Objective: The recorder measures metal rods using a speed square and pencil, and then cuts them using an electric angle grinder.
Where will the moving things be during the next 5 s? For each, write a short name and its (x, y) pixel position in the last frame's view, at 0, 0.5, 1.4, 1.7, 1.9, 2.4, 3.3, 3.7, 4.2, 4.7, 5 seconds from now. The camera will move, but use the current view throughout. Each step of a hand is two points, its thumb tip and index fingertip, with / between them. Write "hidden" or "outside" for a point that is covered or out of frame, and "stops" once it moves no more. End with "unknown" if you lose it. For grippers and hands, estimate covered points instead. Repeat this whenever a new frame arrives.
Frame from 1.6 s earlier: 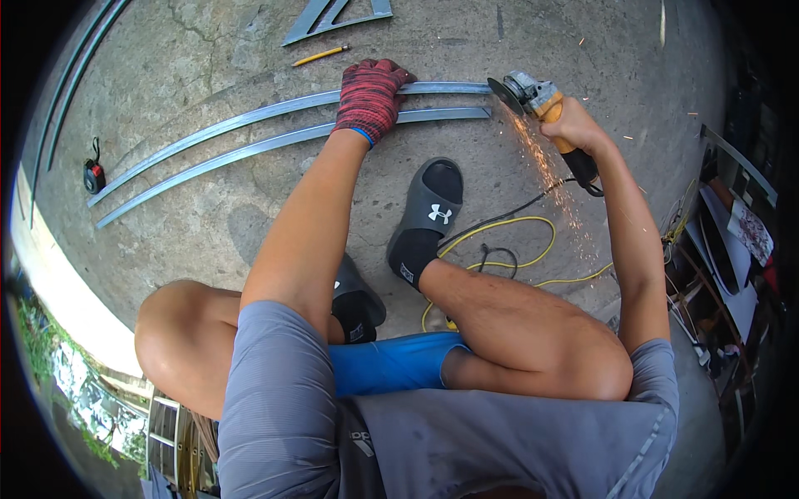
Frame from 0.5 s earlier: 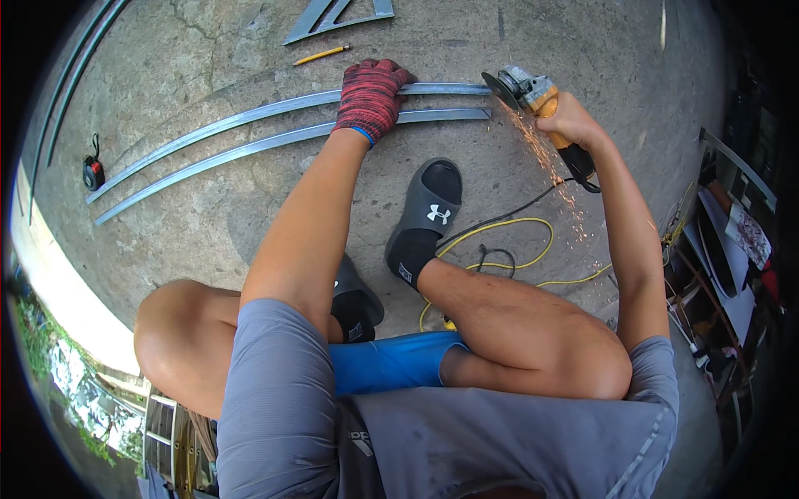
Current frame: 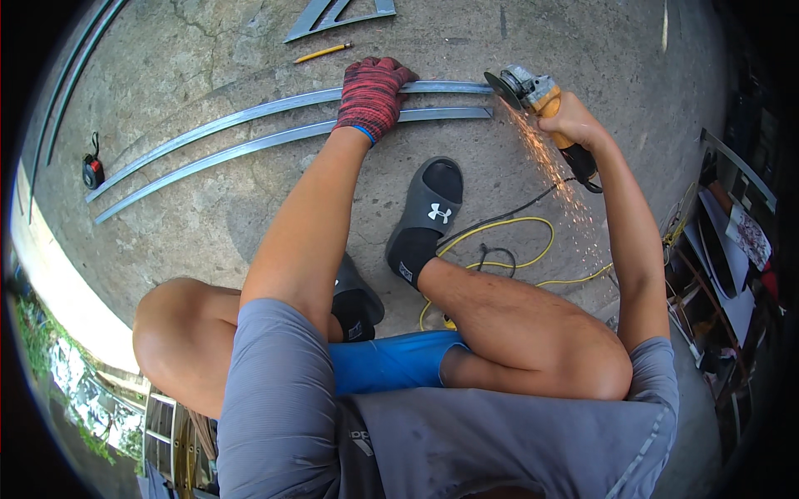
orange angle grinder: (547, 105) (552, 113) (574, 175) (573, 187) (570, 195) (557, 179) (573, 211) (566, 208) (564, 200) (563, 198) (563, 192)
silver square metal rod: (283, 105) (283, 105) (332, 90) (371, 90) (366, 89) (347, 90) (347, 90) (347, 90) (347, 90) (369, 119) (370, 135)
silver square metal rod: (283, 137) (283, 137) (283, 137) (283, 137) (283, 137) (289, 128) (336, 128) (351, 120) (327, 129) (353, 128) (356, 143)
left hand: (401, 95)/(411, 78) (402, 95)/(413, 78) (417, 89)/(421, 72) (449, 91)/(465, 73) (451, 92)/(464, 73) (380, 120)/(380, 102) (426, 119)/(439, 105) (437, 119)/(446, 107) (433, 102)/(429, 65) (362, 140)/(350, 115) (363, 160)/(346, 141)
right hand: (539, 125)/(542, 120) (544, 134)/(546, 127) (560, 173)/(562, 166) (562, 182)/(562, 175) (558, 189)/(558, 183) (547, 173)/(545, 168) (564, 203)/(561, 197) (558, 202)/(556, 196) (557, 192)/(554, 187) (555, 192)/(552, 184) (554, 186)/(551, 179)

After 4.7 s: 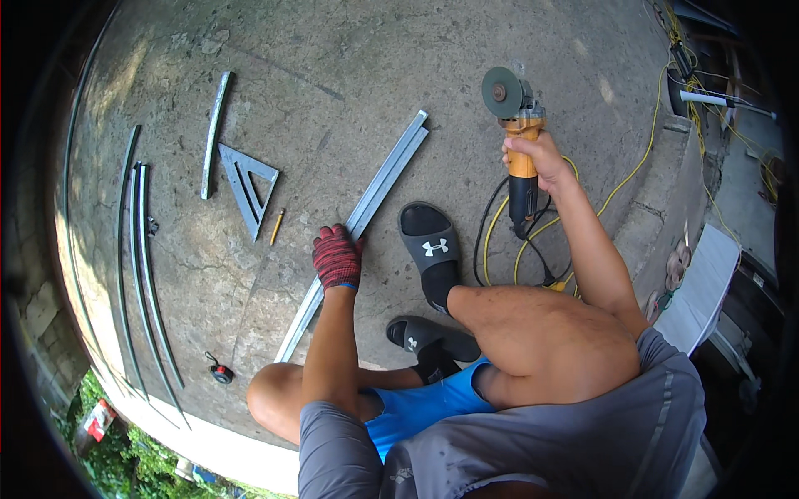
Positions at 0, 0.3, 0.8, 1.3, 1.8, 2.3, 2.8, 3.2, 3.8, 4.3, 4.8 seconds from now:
orange angle grinder: (522, 136) (515, 131) (498, 135) (501, 139) (487, 143) (465, 145) stops
silver square metal rod: (348, 226) (358, 235) (366, 214) (363, 233) (364, 248) stops
silver square metal rod: (357, 231) (365, 240) (371, 219) (364, 280) (380, 203) (380, 192) stops
left hand: (360, 240)/(337, 233) (371, 252)/(351, 249) (382, 239)/(363, 221) (397, 228)/(374, 213) (393, 222)/(384, 197) (394, 219)/(396, 187) (393, 217)/(397, 182) unknown
right hand: (507, 141)/(505, 134) (500, 138)/(499, 132) (483, 145)/(482, 138) (486, 150)/(488, 144) (470, 154)/(473, 146) (451, 163)/(457, 157) stops

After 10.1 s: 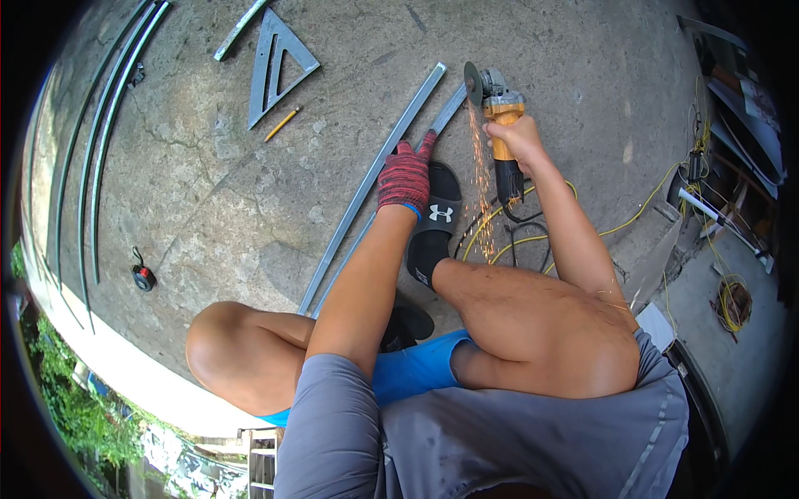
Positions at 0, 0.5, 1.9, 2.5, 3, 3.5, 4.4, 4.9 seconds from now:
orange angle grinder: (504, 121) (505, 122) (505, 124) (504, 124) (518, 130) (520, 129) (503, 98) (504, 95)
silver square metal rod: (365, 187) (365, 187) (365, 187) (365, 187) (365, 187) (398, 129) (432, 90) (432, 89)
silver square metal rod: (437, 127) (437, 127) (436, 127) (435, 127) (437, 127) (407, 179) stops
left hand: (407, 170)/(427, 134) (408, 169)/(428, 133) (408, 168)/(429, 133) (410, 169)/(429, 134) (408, 169)/(427, 134) (383, 154)/(385, 126) (401, 128)/(421, 100) (401, 129)/(422, 99)
right hand: (485, 128)/(489, 126) (485, 130)/(489, 128) (486, 132)/(490, 131) (486, 133)/(490, 130) (497, 136)/(500, 132) (502, 134)/(504, 129) (484, 101)/(487, 102) (485, 101)/(489, 99)

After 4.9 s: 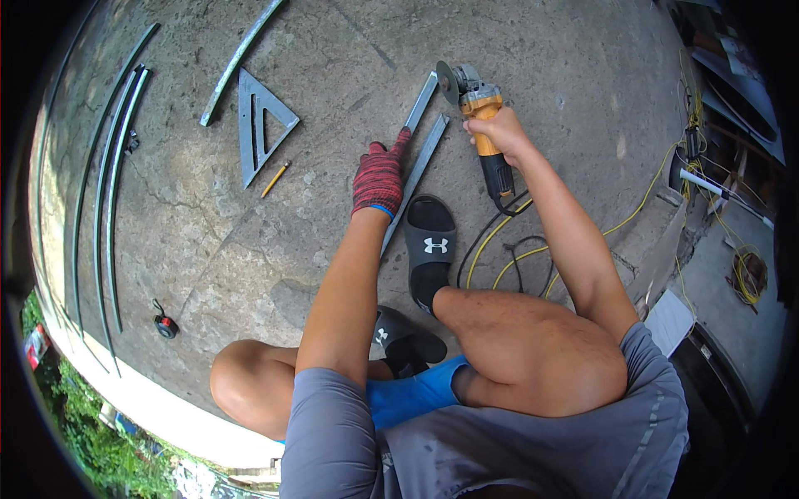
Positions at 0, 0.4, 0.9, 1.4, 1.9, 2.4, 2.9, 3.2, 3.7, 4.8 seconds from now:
orange angle grinder: (483, 116) (483, 116) (483, 116) (484, 116) (485, 114) (486, 114) (484, 109) (485, 105) stops

